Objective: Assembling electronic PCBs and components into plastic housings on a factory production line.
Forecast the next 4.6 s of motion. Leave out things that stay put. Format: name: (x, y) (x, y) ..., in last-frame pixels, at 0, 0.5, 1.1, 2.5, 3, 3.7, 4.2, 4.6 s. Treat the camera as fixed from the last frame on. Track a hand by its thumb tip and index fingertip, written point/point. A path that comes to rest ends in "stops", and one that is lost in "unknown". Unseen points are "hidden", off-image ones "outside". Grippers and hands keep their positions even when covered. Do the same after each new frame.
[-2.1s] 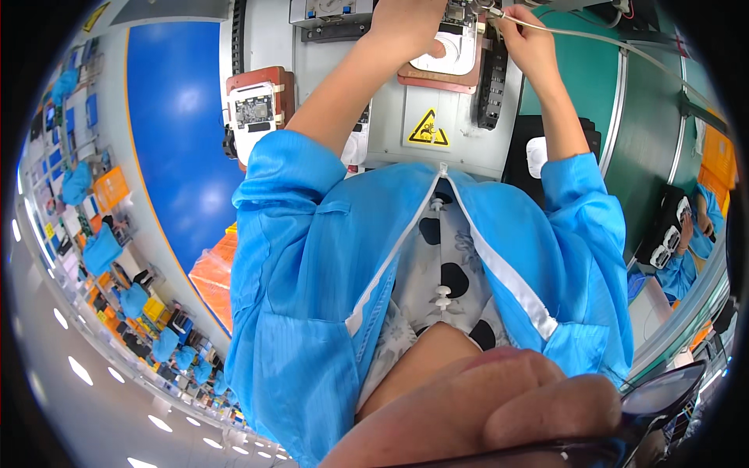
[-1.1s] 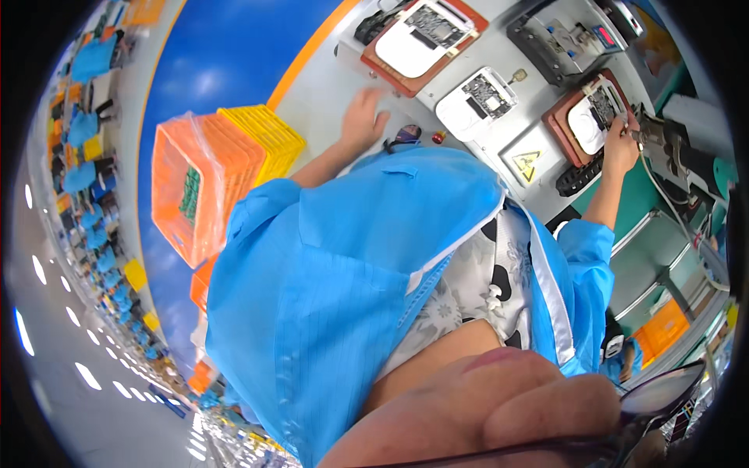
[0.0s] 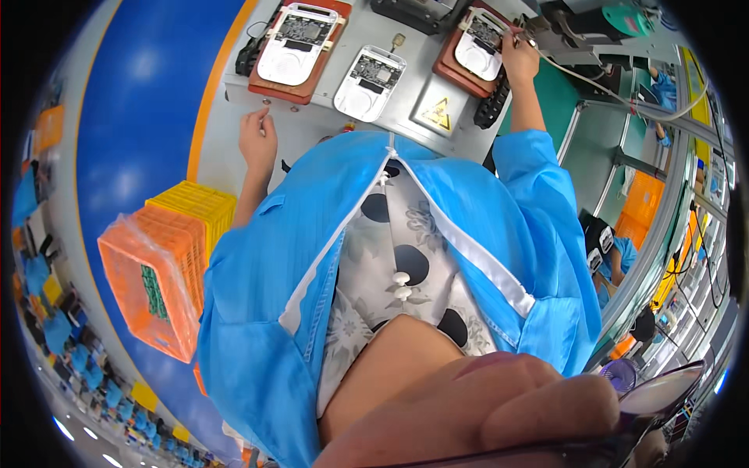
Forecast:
white plastic housing with circuit board: (482, 44) (483, 52) (433, 66) (481, 90) (493, 105) (466, 107) (443, 103) (435, 97)
left hand: (269, 118)/(268, 109) (359, 85)/(364, 74) (399, 65)/(408, 72) (354, 41)/(350, 35) outside (475, 87)/(477, 83) (451, 84)/(456, 84) (442, 77)/(448, 76)
right hand: (506, 34)/(513, 42) (511, 38)/(516, 38) (454, 52)/(457, 52) (506, 87)/(508, 84) (518, 98)/(518, 94) (489, 97)/(492, 83) (469, 93)/(465, 91) (464, 91)/(459, 88)

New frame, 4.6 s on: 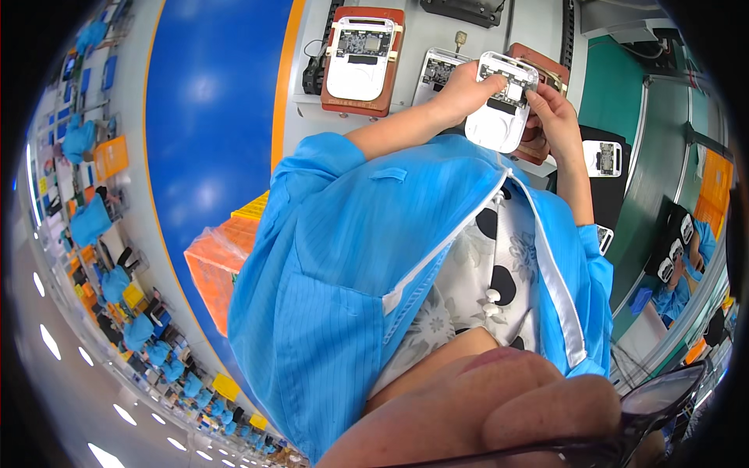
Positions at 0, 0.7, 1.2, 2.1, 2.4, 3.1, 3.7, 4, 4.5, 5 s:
white plastic housing with circuit board: (501, 102) (508, 109) (512, 116) (517, 123) (518, 125) (514, 121) (516, 123) (513, 122) (512, 123) (510, 115)
left hand: (504, 80)/(509, 77) (512, 88)/(517, 89) (521, 100)/(524, 94) (527, 112)/(529, 105) (527, 112)/(530, 106) (522, 108)/(524, 105) (521, 99)/(527, 107) (519, 105)/(522, 111) (519, 104)/(523, 107) (516, 97)/(519, 98)
right hand: (529, 92)/(523, 87) (537, 105)/(534, 95) (541, 110)/(548, 114) (544, 118)/(553, 122) (545, 117)/(552, 123) (543, 114)/(544, 116) (544, 111)/(536, 103) (538, 111)/(532, 106) (539, 111)/(531, 117) (537, 104)/(528, 110)

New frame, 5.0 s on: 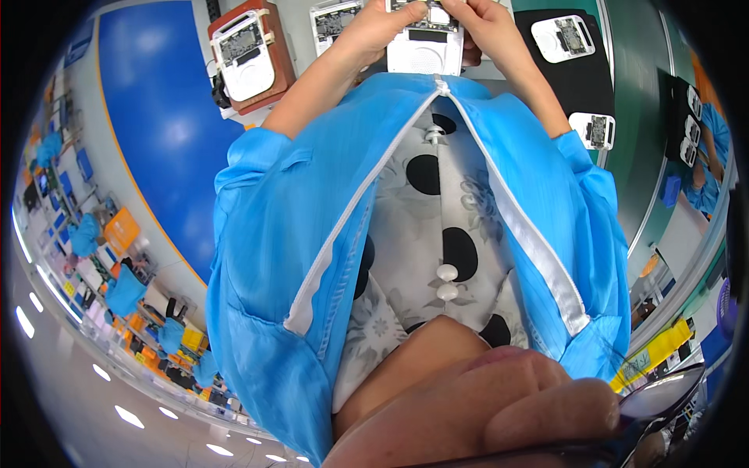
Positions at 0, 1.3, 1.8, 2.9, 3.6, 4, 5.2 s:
white plastic housing with circuit board: (426, 28) (431, 28) (427, 34) (427, 31) (446, 24) (437, 6) outside
left hand: (420, 6)/(430, 7) (425, 3)/(438, 7) outside/(427, 9) (433, 17)/(439, 7) (451, 17)/(441, 3) (462, 53)/(445, 0) (377, 73)/(367, 32)
right hand: (449, 3)/(445, 13) (458, 5)/(456, 17) (452, 6)/(448, 14) (460, 7)/(449, 10) outside outside (432, 73)/(432, 79)

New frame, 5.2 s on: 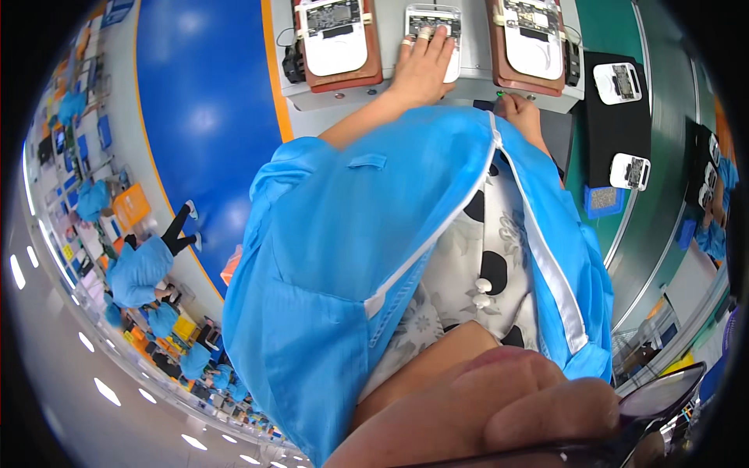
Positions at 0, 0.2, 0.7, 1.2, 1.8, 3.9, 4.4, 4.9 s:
left hand: (453, 84)/(453, 41) (458, 83)/(456, 40) (460, 88)/(460, 37) (461, 88)/(457, 38) outside unknown
right hand: (502, 96)/(500, 101) (489, 97)/(492, 104) (460, 12)/(472, 7) (458, 11)/(462, 9) (506, 85)/(509, 87) (499, 110)/(495, 106) (501, 109)/(496, 106) (497, 114)/(494, 109)

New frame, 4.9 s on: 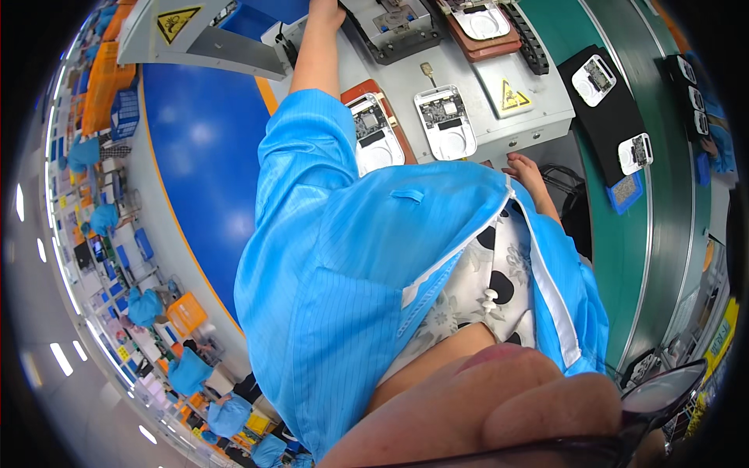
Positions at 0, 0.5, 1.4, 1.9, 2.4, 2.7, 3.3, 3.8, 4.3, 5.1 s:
white plastic housing with circuit board: (445, 122) (445, 122) (445, 122) (453, 123) (414, 119) (358, 126) (366, 136) (374, 147) stops
white plastic housing with circuit board: (374, 133) (374, 133) (374, 133) (373, 133) (350, 157) (388, 182) (396, 177) (622, 132) stops
white plastic housing with circuit board: (593, 80) (593, 80) (593, 80) (593, 80) (593, 80) (593, 80) (593, 80) (593, 80) (588, 86) (544, 131)
left hand: outside outside (327, 17)/(337, 21) (343, 98)/(339, 99) (317, 129)/(318, 120) (363, 146)/(364, 138) (386, 126)/(388, 113) (568, 155)/(572, 128) (559, 155)/(559, 138) (540, 113)/(539, 103)
right hand: (511, 162)/(507, 157) (509, 169)/(505, 163) (483, 114)/(487, 113) (458, 88)/(461, 83) (424, 79)/(428, 75) (364, 94)/(370, 89) (419, 142)/(411, 126) (637, 138)/(644, 134) (609, 83)/(610, 83) (571, 130)/(560, 116)

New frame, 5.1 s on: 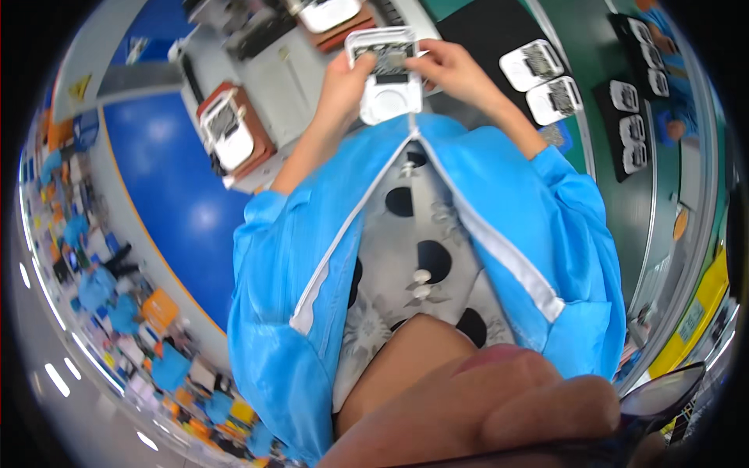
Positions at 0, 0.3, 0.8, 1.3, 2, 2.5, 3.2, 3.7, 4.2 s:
white plastic housing with circuit board: (386, 74) (362, 83) (354, 84) (358, 84) (354, 90) (358, 90) (346, 93) (319, 87) (277, 89)
left hand: (372, 57)/(376, 48) (346, 66)/(353, 61) (337, 66)/(347, 64) (337, 69)/(348, 67) (335, 76)/(353, 78) (344, 78)/(355, 74) (333, 82)/(341, 78) (216, 100)/(212, 94) (209, 113)/(209, 114)
right hand: (407, 63)/(402, 54) (383, 68)/(376, 66) (371, 67)/(368, 69) (372, 68)/(373, 75) (371, 73)/(371, 81) (379, 70)/(374, 76) (362, 66)/(361, 72) (324, 50)/(329, 45) (270, 57)/(278, 51)

